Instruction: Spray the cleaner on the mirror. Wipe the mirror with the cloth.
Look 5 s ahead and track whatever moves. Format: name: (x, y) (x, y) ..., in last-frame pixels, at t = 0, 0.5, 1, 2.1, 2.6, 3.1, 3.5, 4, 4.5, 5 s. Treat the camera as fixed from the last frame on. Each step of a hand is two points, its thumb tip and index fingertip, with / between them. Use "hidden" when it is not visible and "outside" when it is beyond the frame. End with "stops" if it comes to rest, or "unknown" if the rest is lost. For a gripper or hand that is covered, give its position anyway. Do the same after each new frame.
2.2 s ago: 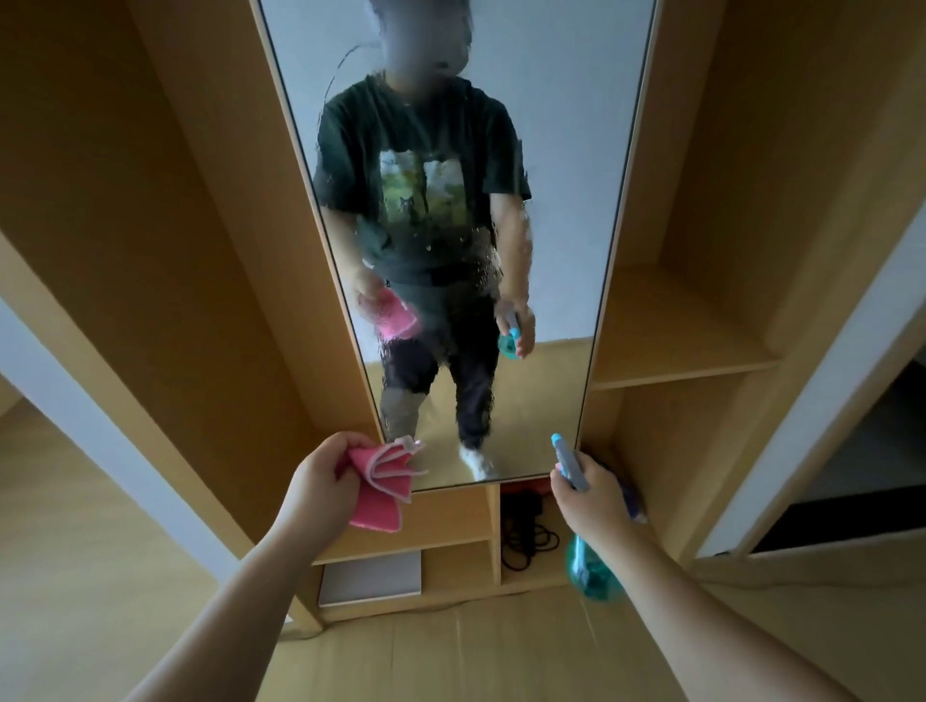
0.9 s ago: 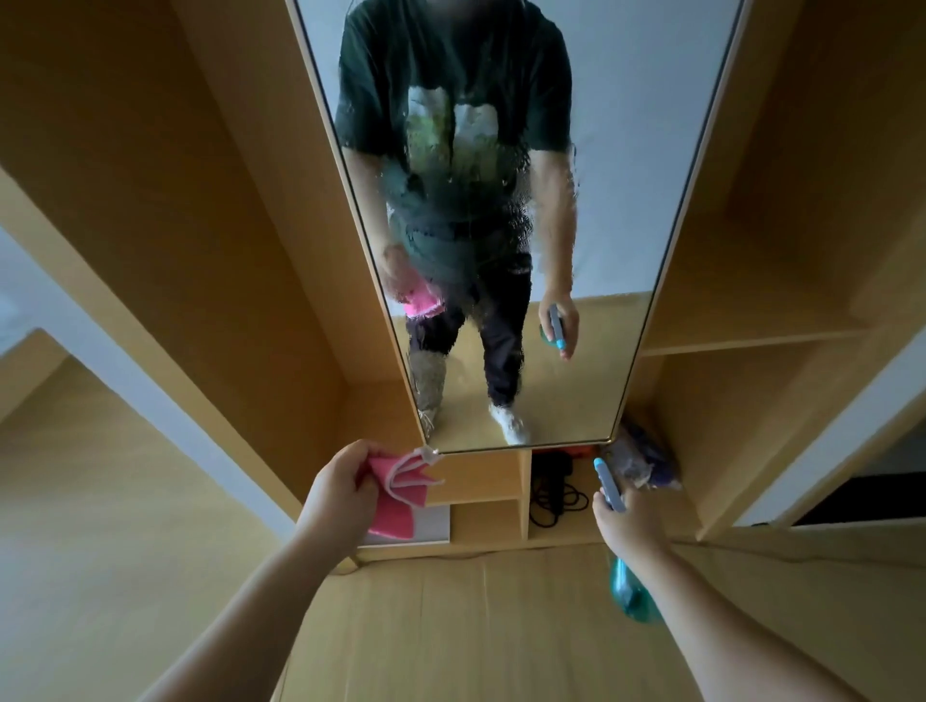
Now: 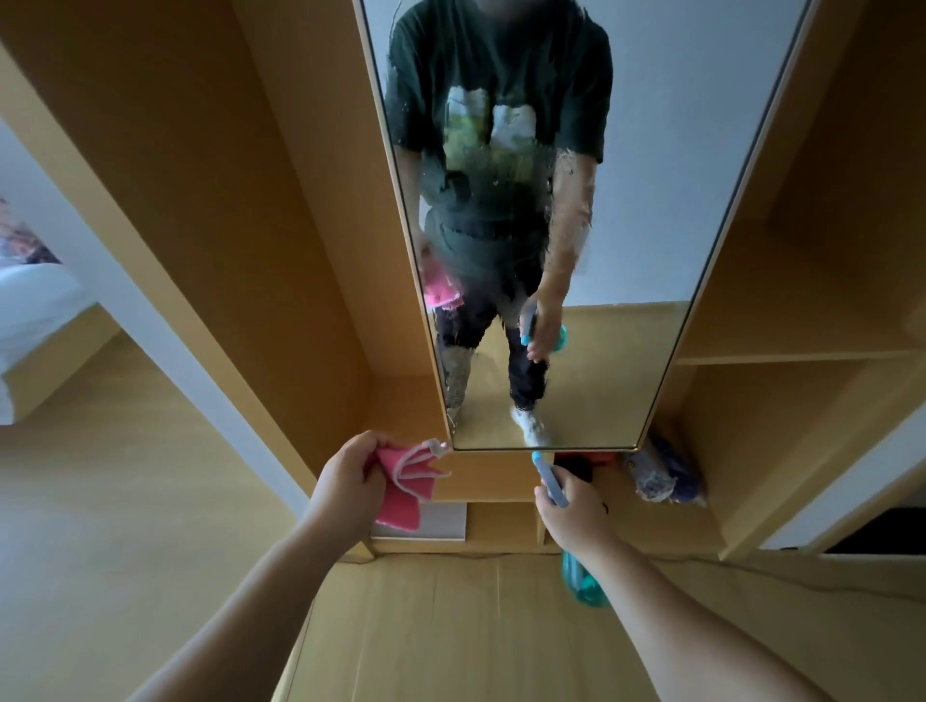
green spray bottle: (576, 556) (565, 523) (595, 317) outside outside outside (872, 222) (783, 255) (775, 263) (794, 258)
pink cloth: (407, 483) (399, 465) (400, 365) (651, 416) outside (879, 352) (806, 332) (799, 326) (798, 315) (822, 299)
left hand: (373, 467)/(403, 451) (365, 449)/(393, 434) (362, 343)/(388, 323) (640, 356)/(689, 349) outside outside/(925, 246) (841, 301)/(818, 278) (796, 294)/(787, 290) (789, 283)/(786, 281) (816, 266)/(810, 266)
right hand: (541, 488)/(544, 502) (527, 454)/(533, 471) (554, 213)/(563, 245) (925, 234)/outside outside outside (844, 248)/(842, 230) (768, 274)/(764, 261) (758, 283)/(756, 270) (791, 285)/(791, 286)

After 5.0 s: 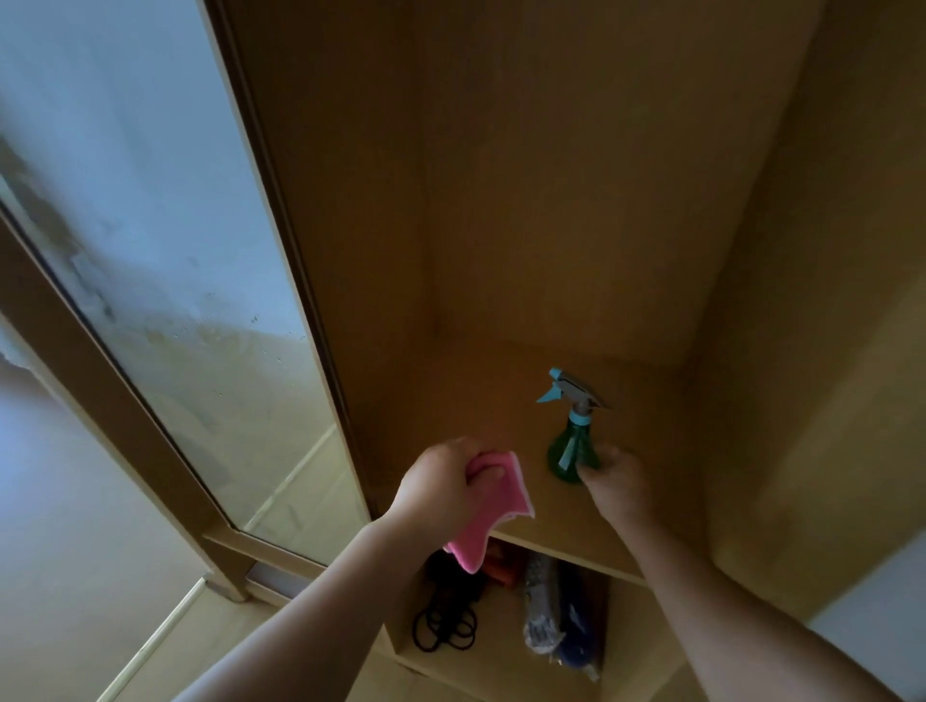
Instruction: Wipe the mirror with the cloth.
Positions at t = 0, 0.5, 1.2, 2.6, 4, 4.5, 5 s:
pink cloth: (489, 504) (474, 437) (1, 299) outside outside outside outside
left hand: (495, 462)/(501, 459) (481, 369)/(490, 359) (55, 334)/(88, 321) outside outside outside outside
right hand: (572, 464)/(578, 465) (450, 552)/(457, 463) outside unknown

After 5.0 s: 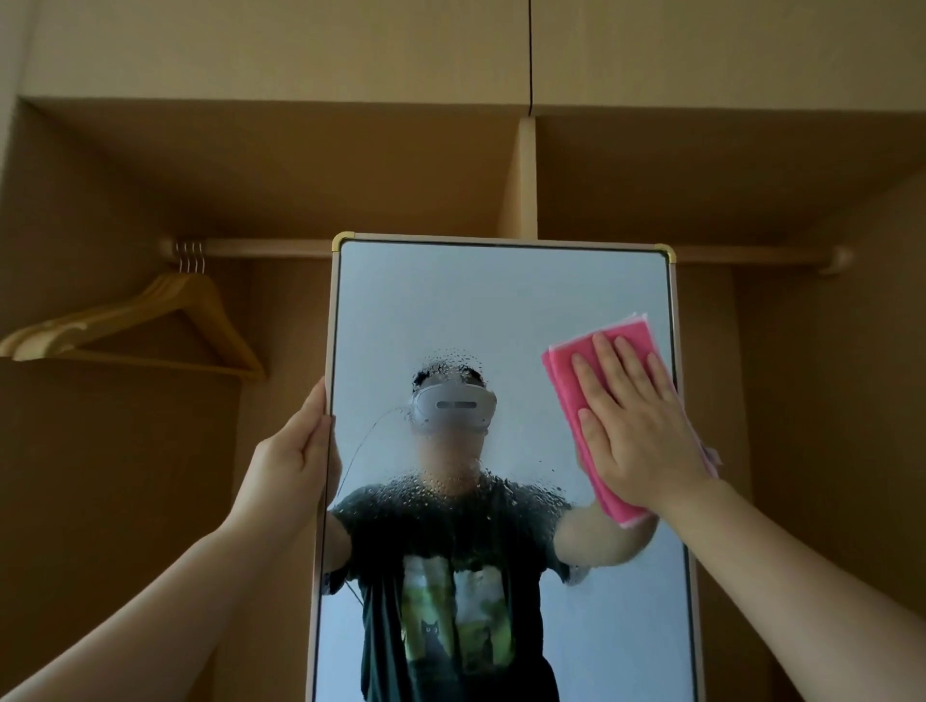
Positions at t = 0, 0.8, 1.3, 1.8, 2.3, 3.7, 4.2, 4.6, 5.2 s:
pink cloth: (625, 420) (599, 311) (583, 347) (558, 449) (541, 501) (518, 311) (495, 352) (479, 442) (469, 522)
right hand: (580, 405)/(581, 355) (554, 293)/(565, 245) (536, 339)/(540, 292) (511, 445)/(513, 389) (495, 501)/(494, 439) (470, 294)/(478, 246) (447, 350)/(448, 298) (427, 441)/(427, 381) (418, 534)/(405, 465)

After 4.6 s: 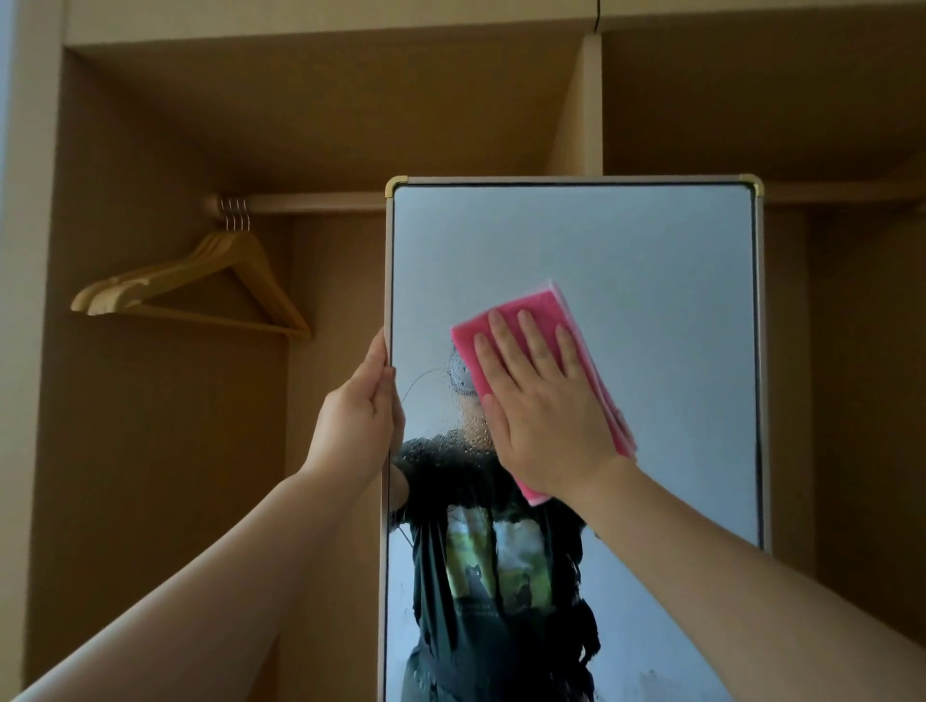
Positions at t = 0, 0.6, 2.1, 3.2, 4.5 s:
pink cloth: (541, 394) (532, 472) (462, 250) (454, 416) (449, 438)
left hand: (381, 369)/(387, 326) (382, 365)/(386, 321) (382, 368)/(387, 321) (383, 389)/(404, 361) (375, 630)/(405, 603)
right hand: (487, 393)/(486, 332) (480, 483)/(465, 417) (405, 248)/(402, 193) (395, 415)/(400, 348) (406, 444)/(403, 379)

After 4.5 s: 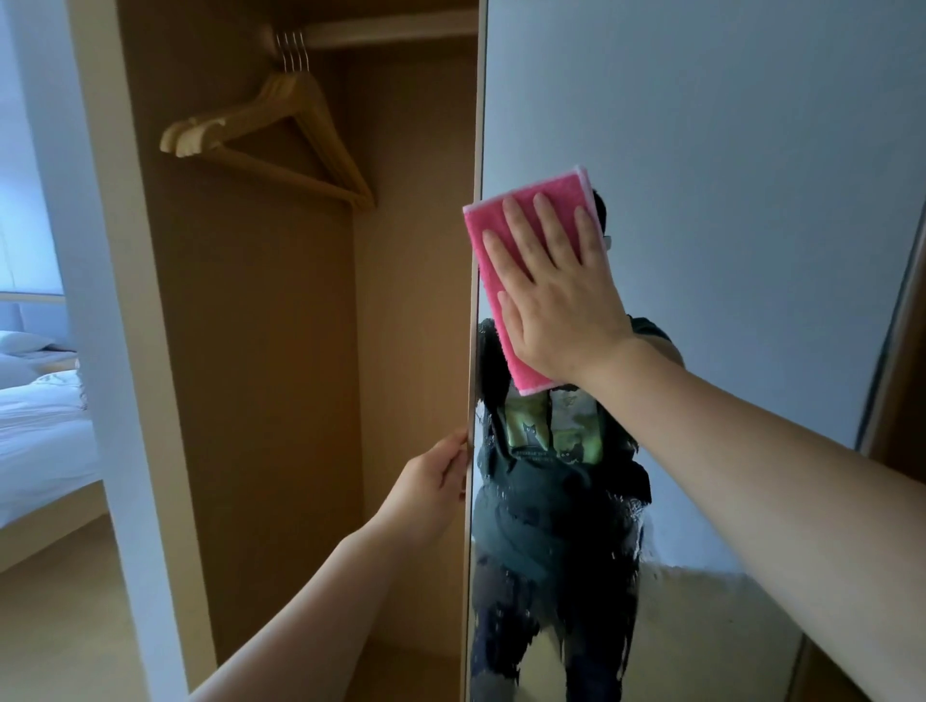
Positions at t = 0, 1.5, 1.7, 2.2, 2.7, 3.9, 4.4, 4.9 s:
pink cloth: (541, 281) (519, 452) (522, 462) (550, 431) (633, 317) (656, 500) (696, 377) (751, 321)
left hand: (464, 451)/(491, 431) (470, 461)/(492, 448) (470, 461)/(490, 451) (470, 455)/(488, 461) (465, 452)/(479, 455) (469, 452)/(478, 449) (459, 456)/(470, 456) (466, 452)/(476, 449)
right hand: (498, 284)/(494, 219) (479, 463)/(482, 400) (481, 475)/(483, 412) (518, 444)/(504, 383) (593, 321)/(589, 257) (611, 502)/(614, 440) (648, 361)/(662, 300) (703, 308)/(723, 248)

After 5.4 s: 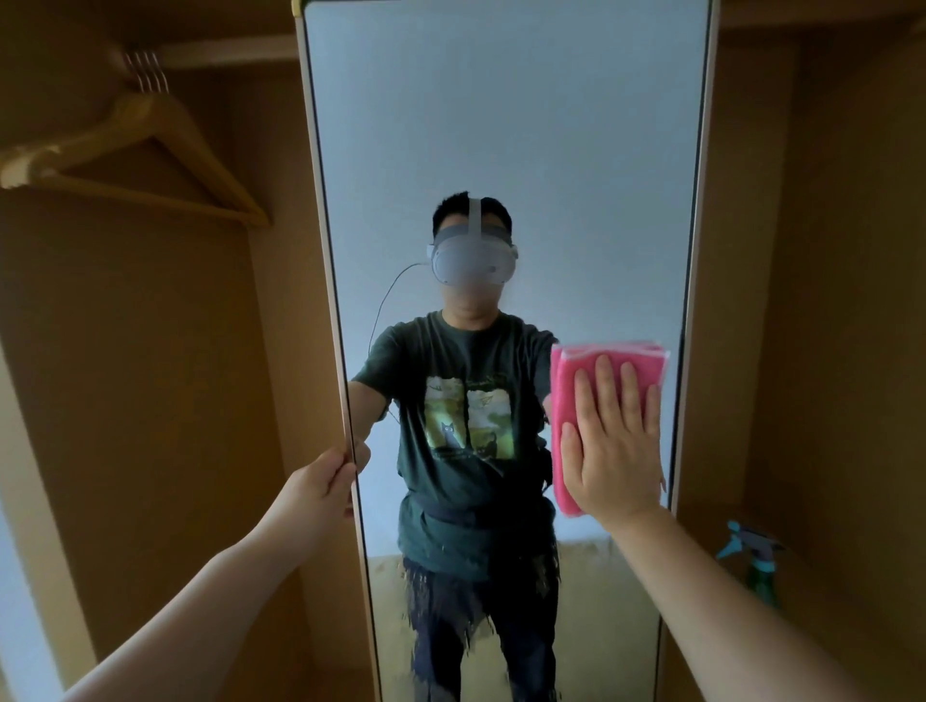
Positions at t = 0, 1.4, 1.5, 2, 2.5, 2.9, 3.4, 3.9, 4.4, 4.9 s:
pink cloth: (608, 427) (642, 296) (643, 320) (635, 461) (636, 462) (634, 465) (633, 463) (634, 478) (625, 542) (610, 624)
left hand: (351, 461)/(364, 456) (347, 464)/(361, 468) (347, 464)/(361, 466) (348, 465)/(364, 459) (350, 525)/(367, 501) (355, 537)/(380, 532) (352, 562)/(382, 576) (360, 608)/(386, 627) (358, 620)/(389, 632) (362, 633)/(392, 653)
right hand: (570, 419)/(589, 363) (597, 289)/(613, 231) (598, 313)/(613, 256) (593, 456)/(606, 400) (593, 461)/(606, 404) (594, 452)/(609, 400) (595, 452)/(608, 399) (595, 477)/(609, 421) (592, 546)/(601, 487) (578, 626)/(581, 571)

